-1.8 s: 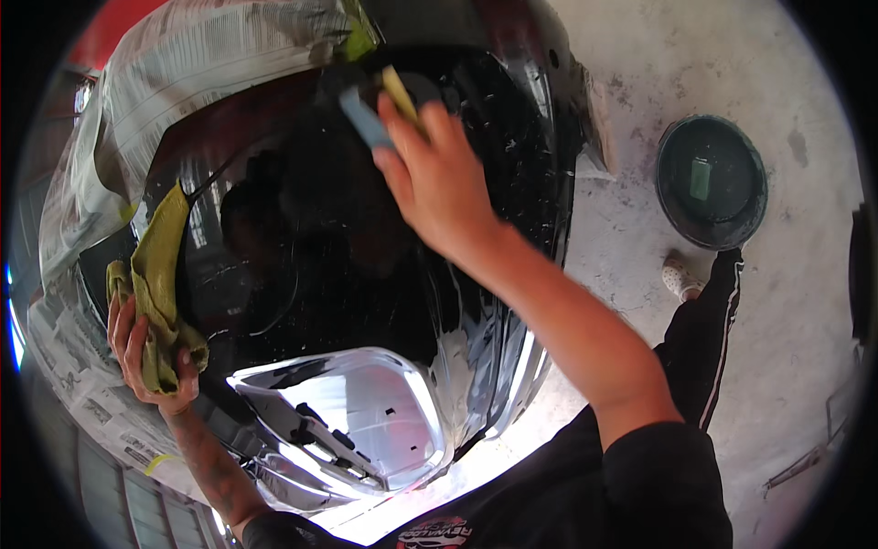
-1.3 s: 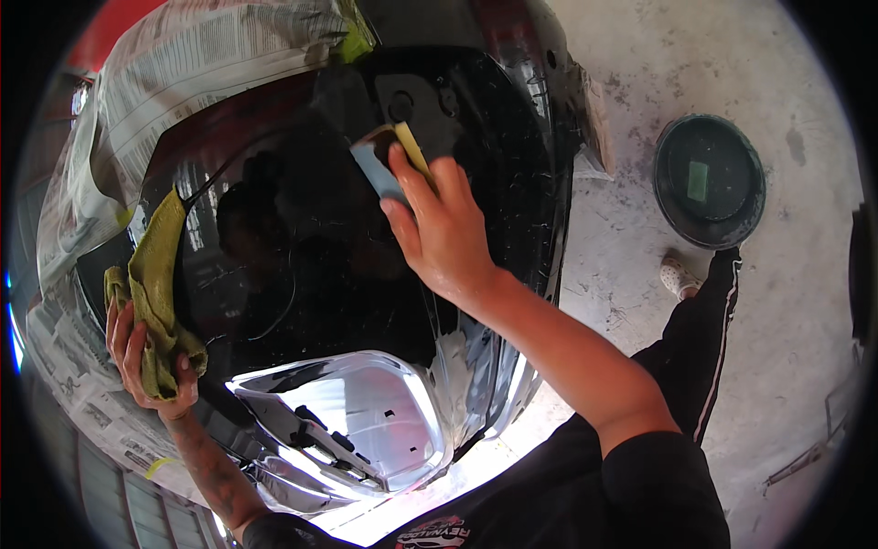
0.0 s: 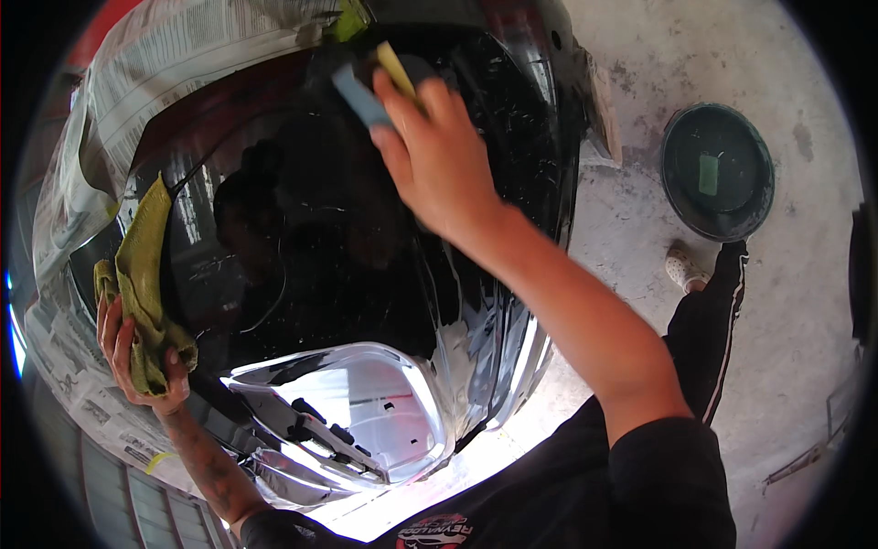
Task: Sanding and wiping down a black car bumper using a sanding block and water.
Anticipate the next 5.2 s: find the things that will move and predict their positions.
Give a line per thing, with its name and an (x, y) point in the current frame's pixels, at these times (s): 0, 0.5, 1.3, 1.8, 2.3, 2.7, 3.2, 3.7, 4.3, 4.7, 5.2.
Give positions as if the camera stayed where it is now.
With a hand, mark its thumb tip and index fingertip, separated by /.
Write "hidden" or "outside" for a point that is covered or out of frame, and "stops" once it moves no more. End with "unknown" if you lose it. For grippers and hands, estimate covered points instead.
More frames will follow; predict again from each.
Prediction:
sanding block wrapped in blue and yellow sandpaper: (375, 86) (395, 160) (448, 200) (431, 218) (449, 179) (398, 198) (392, 145) (386, 82) (403, 167) (395, 136) (399, 148)
right hand: (380, 142)/(379, 86) (399, 206)/(398, 150) (495, 208)/(405, 114) (488, 229)/(389, 147) (469, 212)/(441, 156) (402, 236)/(395, 186) (385, 185)/(386, 133) (380, 120)/(382, 69) (400, 202)/(401, 153) (389, 179)/(392, 127) (395, 191)/(397, 142)

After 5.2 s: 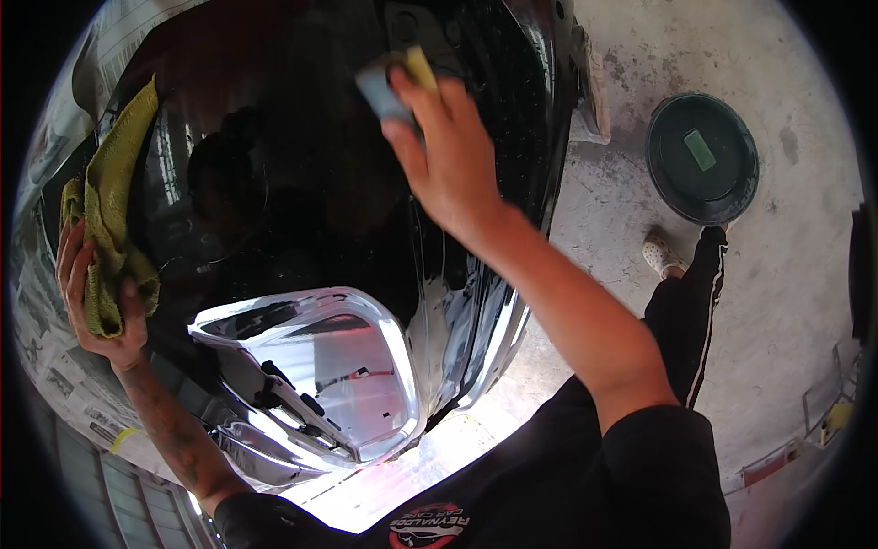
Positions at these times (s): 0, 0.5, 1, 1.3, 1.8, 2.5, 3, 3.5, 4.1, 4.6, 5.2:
sanding block wrapped in blue and yellow sandpaper: (398, 86) (398, 172) (409, 190) (405, 174) (399, 188) (399, 153) (390, 96) (374, 17) (383, 82) (374, 20) (383, 70)
left hand: (116, 269)/(82, 233) (110, 269)/(75, 236) (112, 272)/(77, 238) (111, 275)/(74, 241) (111, 281)/(72, 244) (112, 281)/(74, 245) (114, 286)/(76, 251) (121, 288)/(80, 251) (124, 294)/(83, 253) stops
right hand: (388, 130)/(396, 79) (391, 210)/(399, 161) (409, 216)/(400, 178) (410, 205)/(400, 164) (390, 218)/(397, 169) (395, 191)/(400, 143) (390, 133)/(392, 80) (370, 56)/(376, 5) (376, 118)/(384, 63) (365, 57)/(375, 9) (379, 109)/(383, 53)

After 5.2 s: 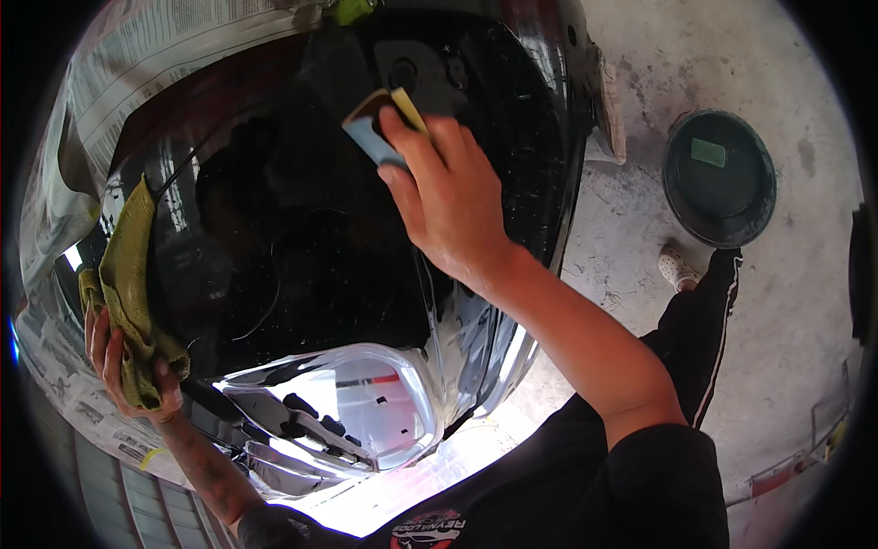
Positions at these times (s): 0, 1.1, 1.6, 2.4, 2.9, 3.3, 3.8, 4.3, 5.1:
sanding block wrapped in blue and yellow sandpaper: (384, 128) (381, 120) (532, 120) (410, 249) (410, 261) (406, 247) (399, 196) (386, 141) (386, 131)
right hand: (383, 168)/(382, 111) (382, 162)/(382, 111) (510, 138)/(537, 89) (415, 284)/(412, 245) (401, 287)/(405, 247) (407, 273)/(403, 236) (399, 233)/(397, 188) (382, 185)/(384, 132) (380, 176)/(385, 121)

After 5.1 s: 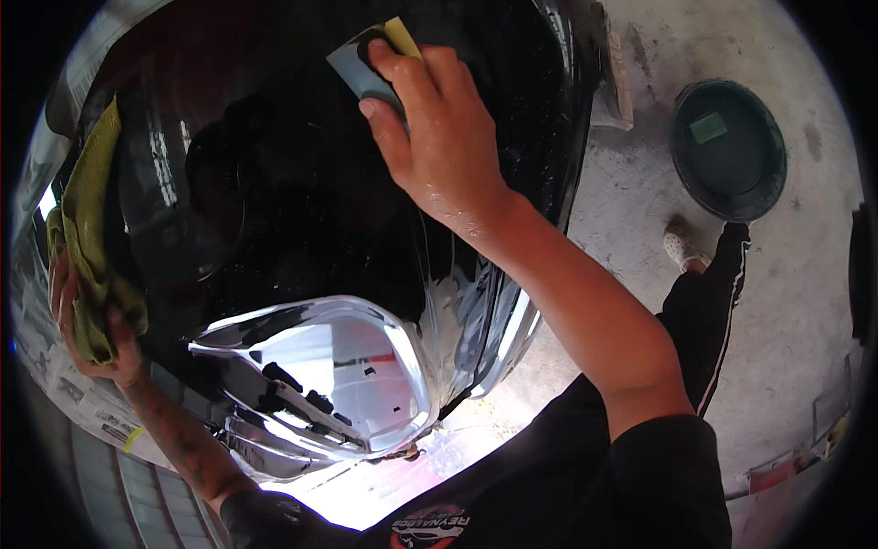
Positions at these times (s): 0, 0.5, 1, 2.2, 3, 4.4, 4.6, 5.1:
sanding block wrapped in blue and yellow sandpaper: (375, 62) (385, 129) (424, 197) (405, 185) (389, 128) (376, 32) (387, 77) (379, 7)
right hand: (367, 112)/(373, 49) (388, 175)/(388, 118) (434, 229)/(422, 186) (398, 204)/(393, 150) (390, 181)/(393, 124) (380, 84)/(377, 25) (386, 109)/(383, 51) (368, 47)/outside

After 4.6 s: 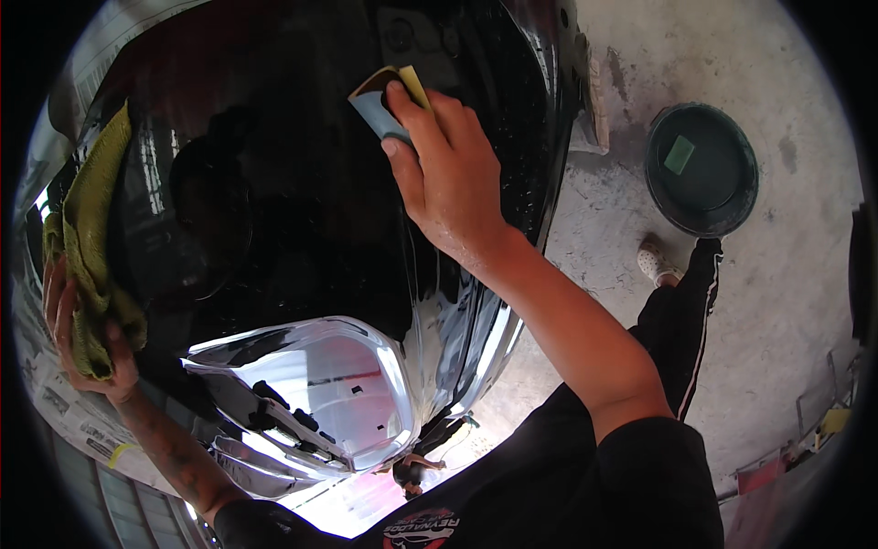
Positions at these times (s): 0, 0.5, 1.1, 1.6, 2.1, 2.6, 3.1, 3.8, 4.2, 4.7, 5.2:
sanding block wrapped in blue and yellow sandpaper: (390, 104) (386, 35) (380, 67) (370, 5) (377, 58) (382, 61) (388, 156) (413, 229) (403, 223) (385, 148) (389, 123)
right hand: (385, 134)/(388, 79) (372, 73)/(388, 18) (383, 95)/(378, 44) (372, 51)/(375, 0) (382, 104)/(383, 50) (370, 92)/(382, 37) (387, 189)/(387, 136) (408, 246)/(405, 205) (406, 244)/(398, 205) (401, 188)/(384, 150) (396, 171)/(391, 122)

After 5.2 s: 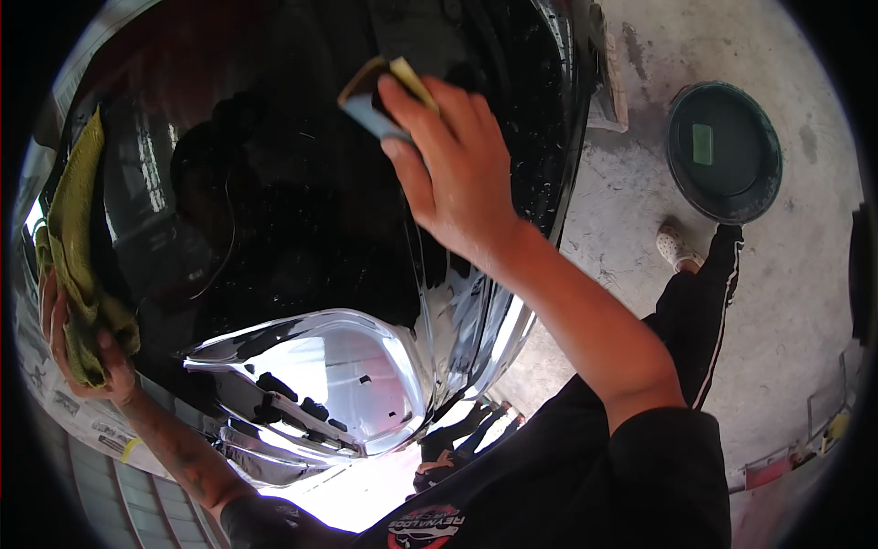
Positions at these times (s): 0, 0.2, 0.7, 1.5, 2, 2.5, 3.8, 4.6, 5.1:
sanding block wrapped in blue and yellow sandpaper: (386, 99) (393, 154) (379, 60) outside (374, 57) (466, 111) (405, 122) (375, 67) (391, 126)
right hand: (397, 151)/(387, 98) (399, 182)/(388, 130) (382, 125)/(378, 62) (364, 59)/(366, 2) (368, 88)/(371, 26) (468, 147)/(445, 47) (411, 174)/(402, 117) (386, 127)/(374, 70) (396, 171)/(386, 116)

